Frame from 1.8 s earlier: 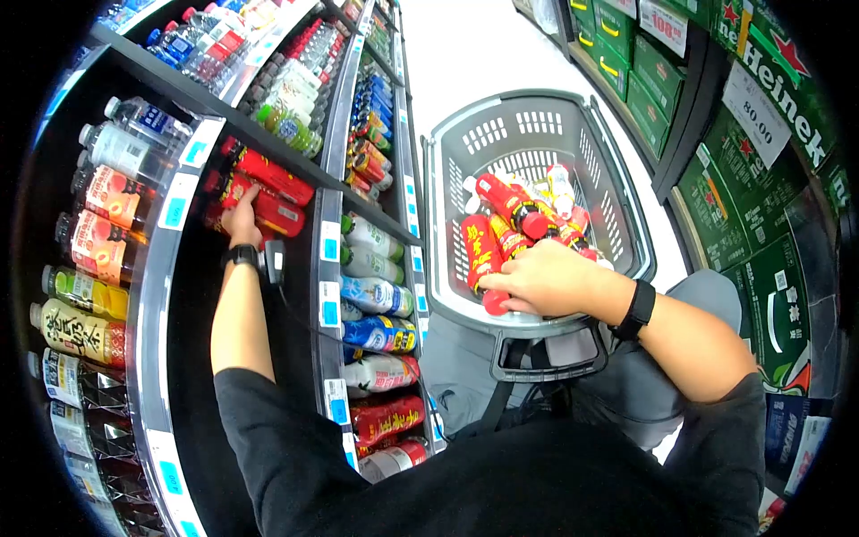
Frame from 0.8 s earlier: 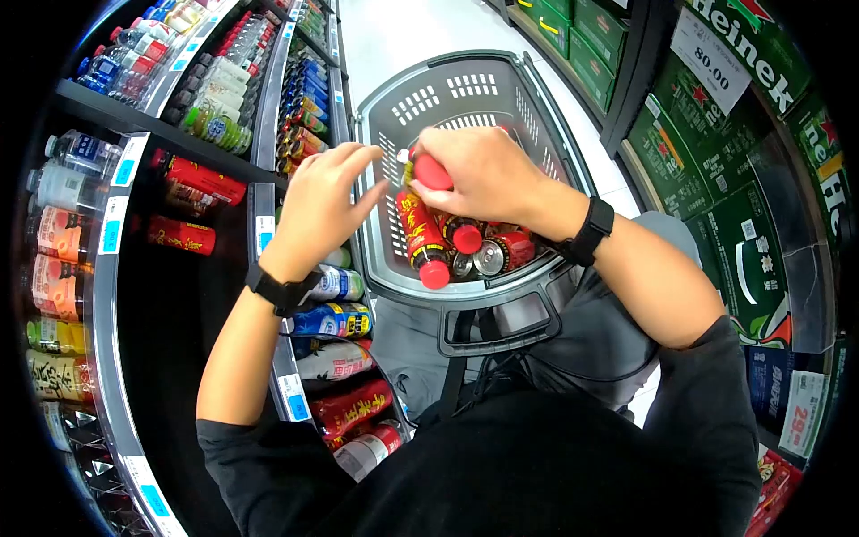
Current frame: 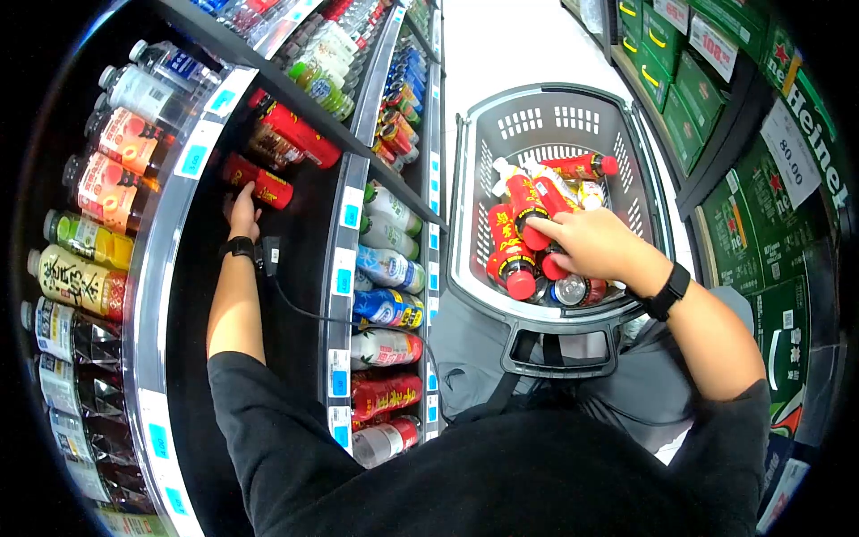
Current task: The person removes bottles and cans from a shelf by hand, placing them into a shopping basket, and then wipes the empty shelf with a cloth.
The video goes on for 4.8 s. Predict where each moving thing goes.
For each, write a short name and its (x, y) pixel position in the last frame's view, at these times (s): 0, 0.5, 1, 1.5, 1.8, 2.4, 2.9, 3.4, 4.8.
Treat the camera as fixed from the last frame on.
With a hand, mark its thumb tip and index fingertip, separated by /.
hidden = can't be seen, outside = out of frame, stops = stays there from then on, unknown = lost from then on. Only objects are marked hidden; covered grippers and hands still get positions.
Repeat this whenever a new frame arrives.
red-labelled tea bottle with red cap: (258, 181) (262, 184) (263, 181) (459, 192) (559, 208) (604, 190) (612, 217) (602, 226) (602, 226)
red-labelled tea bottle with red cap: (295, 130) (295, 130) (295, 130) (295, 130) (295, 130) (295, 130) (299, 133) (273, 157) (517, 190)
left hand: (251, 177)/(240, 183) (246, 155)/(241, 154) (281, 169)/(258, 159) (461, 220)/(459, 150) (528, 227)/(552, 163) (261, 126)/(275, 133) (294, 105)/(288, 107) (277, 136)/(255, 136) (504, 271)/(513, 241)
right hand: (558, 256)/(539, 222) (595, 267)/(590, 235) (557, 252)/(549, 224) (517, 269)/(530, 180) (549, 218)/(563, 180) (595, 197)/(598, 166) (618, 263)/(612, 232) (593, 195)/(591, 175) (557, 343)/(559, 301)

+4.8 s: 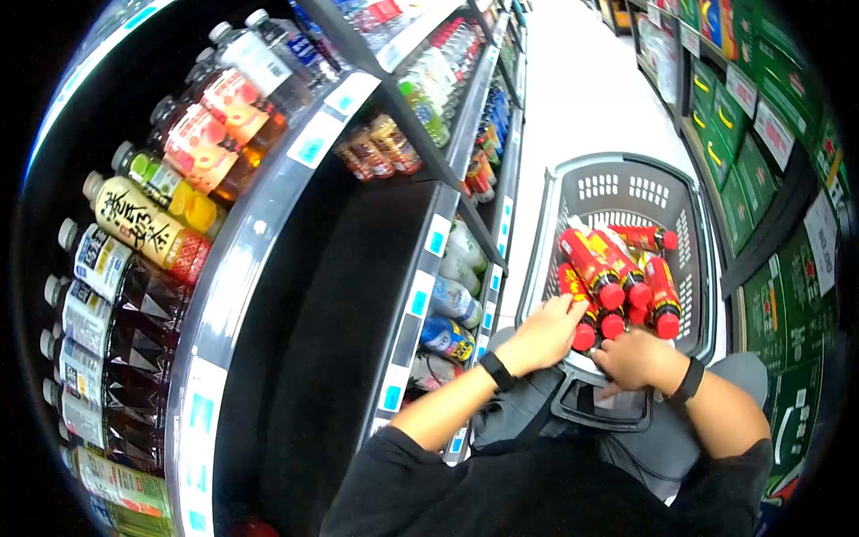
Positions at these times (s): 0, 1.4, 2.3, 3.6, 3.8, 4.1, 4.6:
blue cleaning cloth: hidden hidden hidden (365, 386) (347, 340) (346, 253) (405, 236)
grey plastic shopping basket: (624, 268) (617, 263) (621, 254) (620, 239) (617, 236) (615, 239) (616, 232)
left hand: (570, 324)/(583, 299) (532, 358)/(529, 327) unknown
right hand: (602, 396)/(610, 359) (604, 374)/(595, 345) (610, 354)/(600, 326) (617, 340)/(604, 310) stops

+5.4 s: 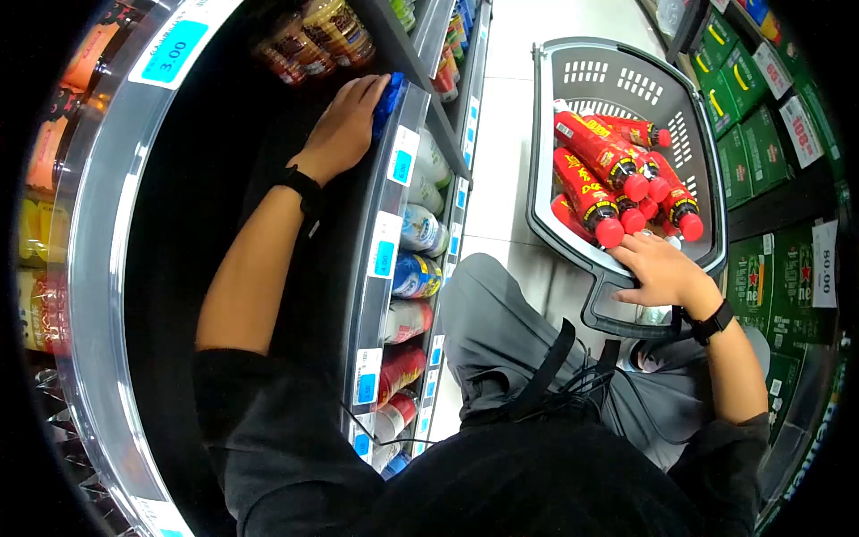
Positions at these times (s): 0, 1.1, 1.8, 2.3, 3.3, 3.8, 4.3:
blue cleaning cloth: (385, 103) (288, 108) (263, 125) (356, 112) (355, 101) (313, 96) (270, 117)
left hand: (370, 107)/(381, 72) (290, 112)/(276, 99) (262, 118)/(252, 115) (364, 121)/(364, 96) (373, 112)/(383, 88) (316, 103)/(314, 87) (271, 112)/(267, 105)

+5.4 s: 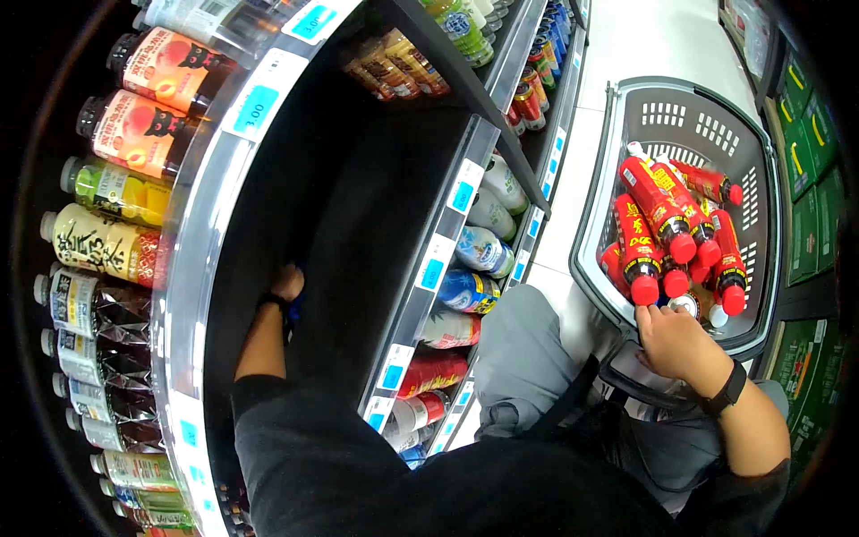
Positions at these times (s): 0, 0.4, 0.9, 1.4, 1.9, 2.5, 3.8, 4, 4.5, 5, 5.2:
blue cleaning cloth: (294, 295) (306, 243) (439, 182) (325, 215) (417, 190) (317, 210) (336, 176) (314, 213) (286, 338) (309, 255) (380, 200)
left hand: (297, 267)/(296, 266) (308, 227)/(303, 218) (435, 196)/(437, 163) (324, 216)/(319, 201) (427, 206)/(435, 174) (319, 203)/(314, 190) (337, 172)/(332, 171) (318, 205)/(314, 202) (282, 324)/(280, 327) (308, 258)/(305, 240) (376, 206)/(379, 184)

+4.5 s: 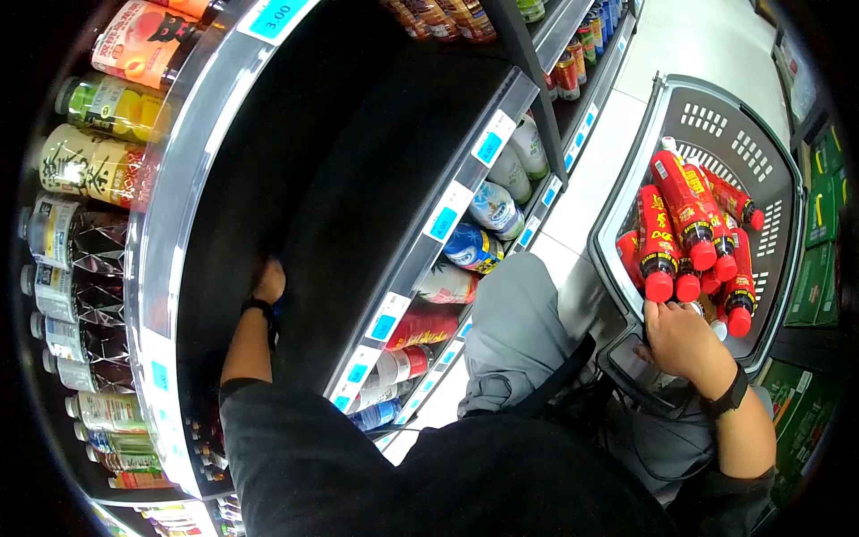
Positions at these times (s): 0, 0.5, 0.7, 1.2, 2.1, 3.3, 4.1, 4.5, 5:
blue cleaning cloth: (275, 273) (312, 187) (400, 139) (389, 160) (353, 259) (277, 305) (409, 180) (325, 293) (402, 178)
left hand: (273, 257)/(271, 260) (311, 189)/(311, 170) (394, 144)/(400, 121) (426, 187)/(427, 180) (365, 287)/(358, 246) (271, 290)/(268, 278) (404, 192)/(429, 166) (320, 307)/(338, 285) (390, 166)/(409, 138)
right hand: (642, 349)/(658, 313) (641, 349)/(656, 316) (641, 351)/(657, 315) (652, 333)/(656, 314) (644, 349)/(657, 301) stops

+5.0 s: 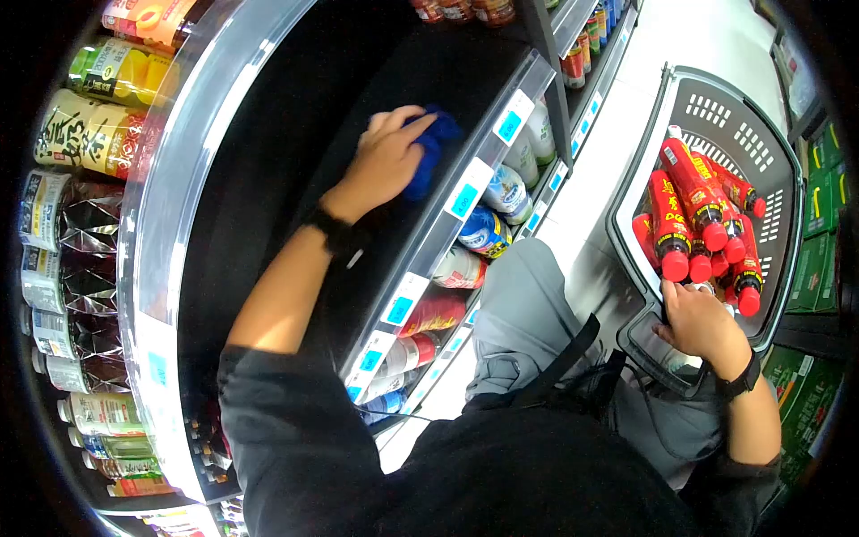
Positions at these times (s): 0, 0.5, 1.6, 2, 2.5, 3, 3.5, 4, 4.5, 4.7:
blue cleaning cloth: (427, 150) (340, 161) (411, 103) (412, 94) (406, 109) (338, 214) (328, 233) (328, 233) (311, 235) (319, 215)
grey plastic shopping basket: (706, 212) (704, 209) (710, 212) (719, 223) (712, 214) (706, 234) (705, 241) (707, 256) (440, 522) (440, 522)
left hand: (409, 142)/(428, 114) (337, 154)/(337, 137) (407, 76)/(417, 62) (417, 77)/(418, 56) (406, 88)/(399, 81) (337, 194)/(330, 175) (490, 384)/(493, 338) (397, 398)/(357, 378) (397, 383)/(357, 365) (396, 387)/(363, 370)
right hand: (660, 327)/(673, 288) (658, 330)/(675, 287) (670, 319)/(672, 292) (662, 318)/(670, 289) (659, 320)/(669, 285) (658, 317)/(665, 282) (660, 317)/(665, 277) (668, 314)/(674, 274) (314, 253)/(297, 227) (314, 235)/(304, 211)

